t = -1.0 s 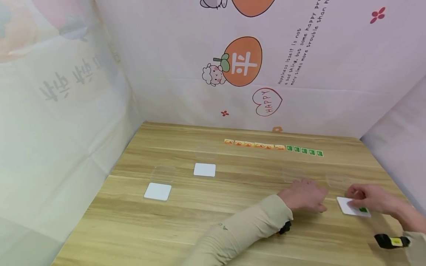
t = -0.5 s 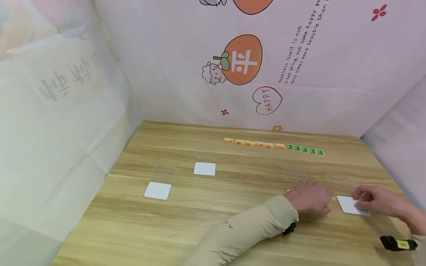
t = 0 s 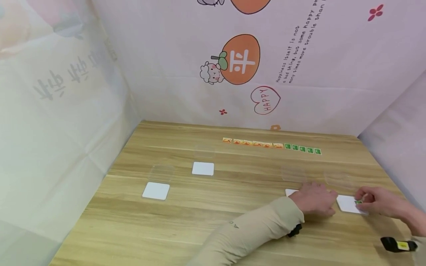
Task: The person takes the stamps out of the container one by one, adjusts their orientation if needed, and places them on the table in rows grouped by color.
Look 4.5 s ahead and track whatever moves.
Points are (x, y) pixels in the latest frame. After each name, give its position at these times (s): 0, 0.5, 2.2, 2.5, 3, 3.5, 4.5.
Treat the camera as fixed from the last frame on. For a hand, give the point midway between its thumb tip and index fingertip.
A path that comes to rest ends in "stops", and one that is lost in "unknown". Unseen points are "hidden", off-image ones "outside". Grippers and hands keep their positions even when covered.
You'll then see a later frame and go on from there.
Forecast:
green postage stamp: (359, 202) hidden (360, 208) (361, 207) (358, 200) (348, 189) (340, 175)
right hand: (361, 203) (361, 204) (364, 205) (364, 204) (363, 197) (355, 186) (348, 172)

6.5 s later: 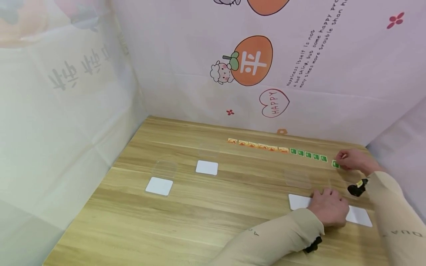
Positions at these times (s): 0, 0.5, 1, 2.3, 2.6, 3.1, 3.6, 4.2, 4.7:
left hand: (349, 212) (348, 211) (347, 213) (345, 207) (341, 201) (329, 191) (313, 179) (293, 164) unknown
right hand: (341, 162) (338, 160) (337, 158) (338, 153) (338, 152) (337, 150) (333, 147) (328, 148) unknown

